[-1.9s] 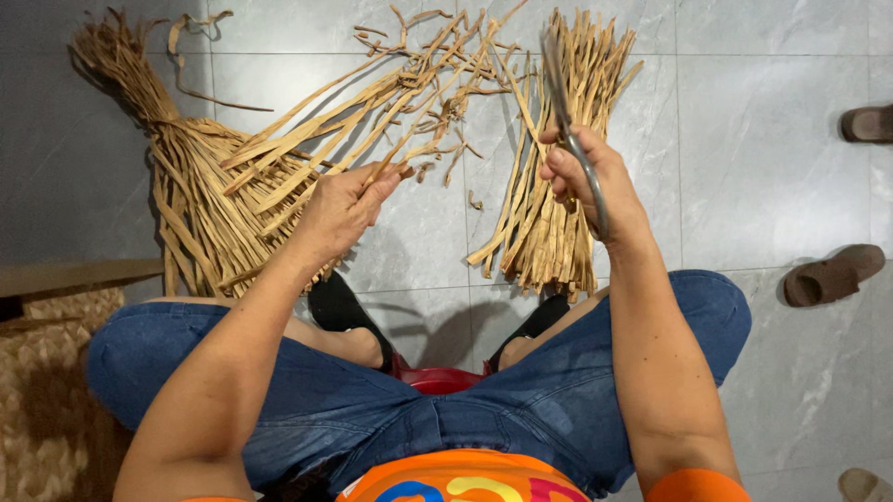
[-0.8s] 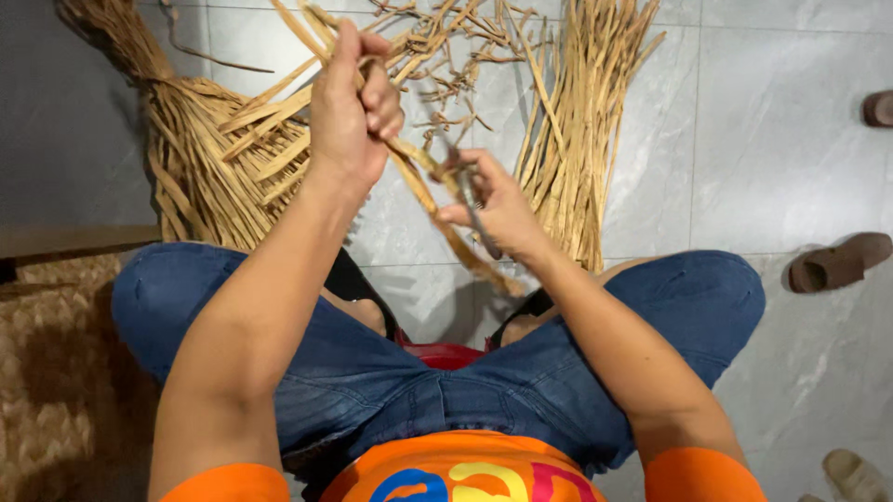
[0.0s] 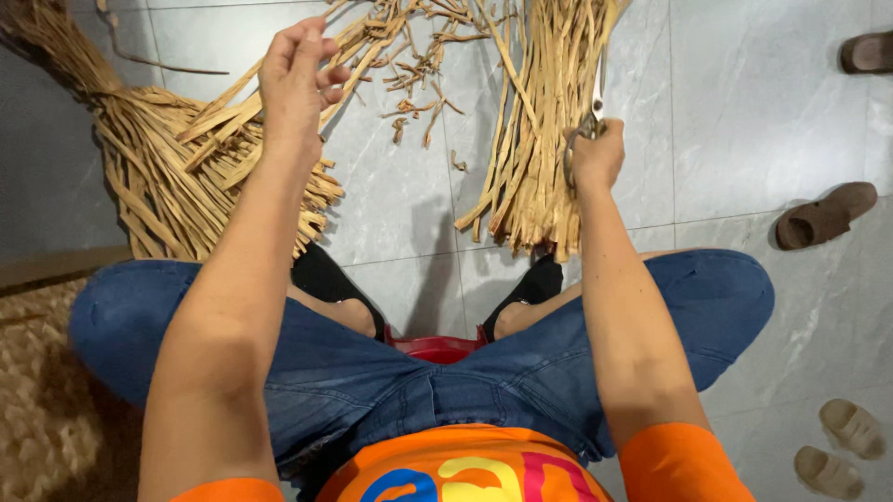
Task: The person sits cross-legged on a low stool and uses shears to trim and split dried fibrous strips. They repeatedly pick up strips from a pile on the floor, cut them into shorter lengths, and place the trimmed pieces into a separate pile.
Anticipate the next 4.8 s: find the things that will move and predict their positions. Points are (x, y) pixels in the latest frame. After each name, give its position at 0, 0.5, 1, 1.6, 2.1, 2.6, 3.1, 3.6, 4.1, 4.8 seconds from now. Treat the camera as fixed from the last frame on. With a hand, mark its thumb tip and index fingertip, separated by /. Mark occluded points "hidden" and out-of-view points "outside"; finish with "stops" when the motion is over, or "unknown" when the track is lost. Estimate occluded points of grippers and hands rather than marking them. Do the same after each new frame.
metal shears: (596, 112) (608, 69) (573, 84) (543, 81) (487, 128) (464, 123) (452, 130) (431, 154) (422, 243) (499, 188)
small bunch of dried fiber strips: (349, 81) (349, 81) (319, 88) (325, 97) (269, 88) (327, 92) (325, 99) (286, 82) (214, 124) hidden
left hand: (311, 33)/(319, 29) (270, 115)/(263, 113) (301, 166)/(293, 151) (345, 121)/(354, 127) (300, 22)/outside (354, 56)/outside (355, 58)/outside (343, 43)/outside outside (163, 28)/(199, 33)
right hand: (567, 131)/(597, 128) (584, 109)/(605, 84) (556, 126)/(575, 92) (523, 129)/(542, 93) (464, 164)/(470, 138) (438, 164)/(443, 141) (427, 179)/(436, 152) (415, 207)/(429, 175) (417, 278)/(423, 252) (507, 220)/(505, 175)

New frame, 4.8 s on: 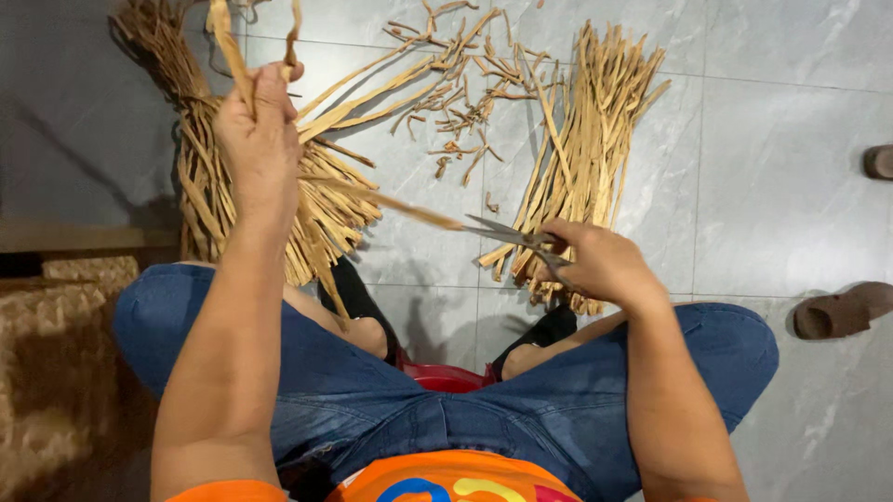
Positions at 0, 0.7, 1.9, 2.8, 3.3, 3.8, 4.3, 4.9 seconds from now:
metal shears: (533, 241) (526, 183) (586, 132) (495, 184) (630, 176) (661, 160) (634, 165) (642, 159)
small bunch of dried fiber strips: (286, 174) (392, 189) (399, 216) (479, 159) hidden hidden hidden hidden
bunch of dried fiber strips with curly tips: (352, 103) (352, 103) (352, 103) (352, 103) (352, 103) (352, 103) (413, 83) (423, 60)
left hand: (282, 77)/(307, 83) (430, 176)/(431, 179) (437, 216)/(431, 217) (443, 45)/(458, 43) (335, 64)/(323, 61) (335, 135)/(311, 110) (366, 149)/(363, 145) (418, 122)/(414, 116)
right hand: (537, 271)/(539, 230) (512, 215)/(512, 201) (568, 155)/(567, 152) (479, 221)/(489, 200) (608, 188)/(630, 185) (632, 193)/(656, 166) (612, 195)/(631, 172) (613, 191)/(631, 169)

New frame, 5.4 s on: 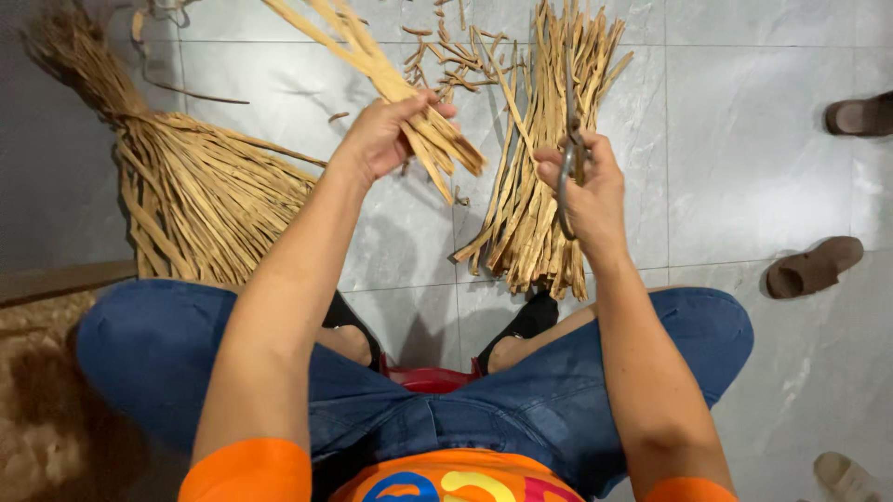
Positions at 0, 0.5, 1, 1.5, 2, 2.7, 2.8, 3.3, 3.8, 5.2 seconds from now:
metal shears: (572, 132) (468, 144) (421, 236) (468, 200) (474, 185) (466, 193) (463, 194) (492, 172) (473, 182) (496, 158)
bunch of dried fiber strips with curly tips: (380, 72) (382, 155) hidden (129, 256) (302, 233) (285, 265) (291, 268) (282, 269) (313, 289) (289, 236)
left hand: (422, 96)/(435, 101) (443, 121)/(463, 121) (311, 35)/(338, 41) (263, 40)/(299, 52) (384, 137)/(398, 139) (390, 158)/(399, 161) (396, 163)/(406, 169) (388, 158)/(406, 168) (424, 204)/(418, 208) (364, 175)/(380, 185)
right hand: (542, 164)/(562, 145) (452, 200)/(479, 162) (423, 274)/(427, 251) (458, 240)/(462, 200) (466, 243)/(471, 184) (461, 251)/(469, 191) (458, 250)/(468, 192) (470, 224)/(491, 174) (459, 233)/(479, 180) (483, 182)/(474, 183)

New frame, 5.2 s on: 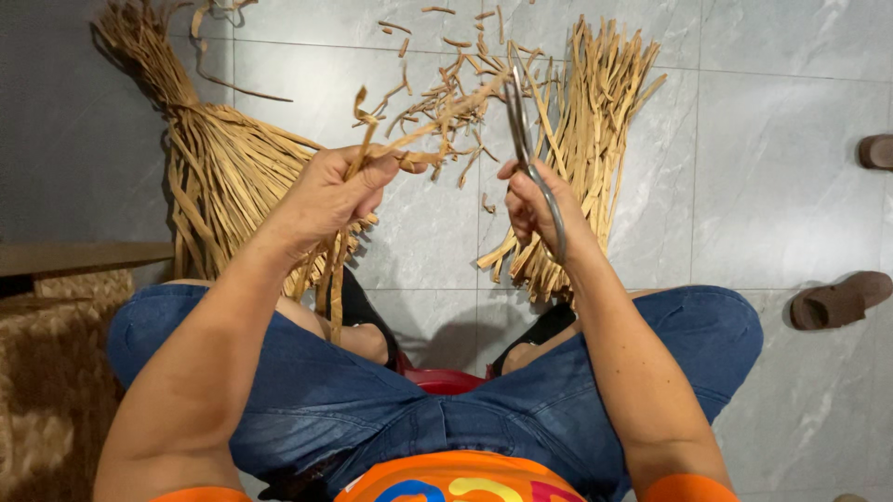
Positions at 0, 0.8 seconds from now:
metal shears: (525, 156) (495, 172)
bunch of dried fiber strips with curly tips: (349, 188) (341, 167)
left hand: (397, 161)/(411, 173) (378, 128)/(396, 131)
right hand: (510, 179)/(500, 180) (479, 199)/(478, 193)

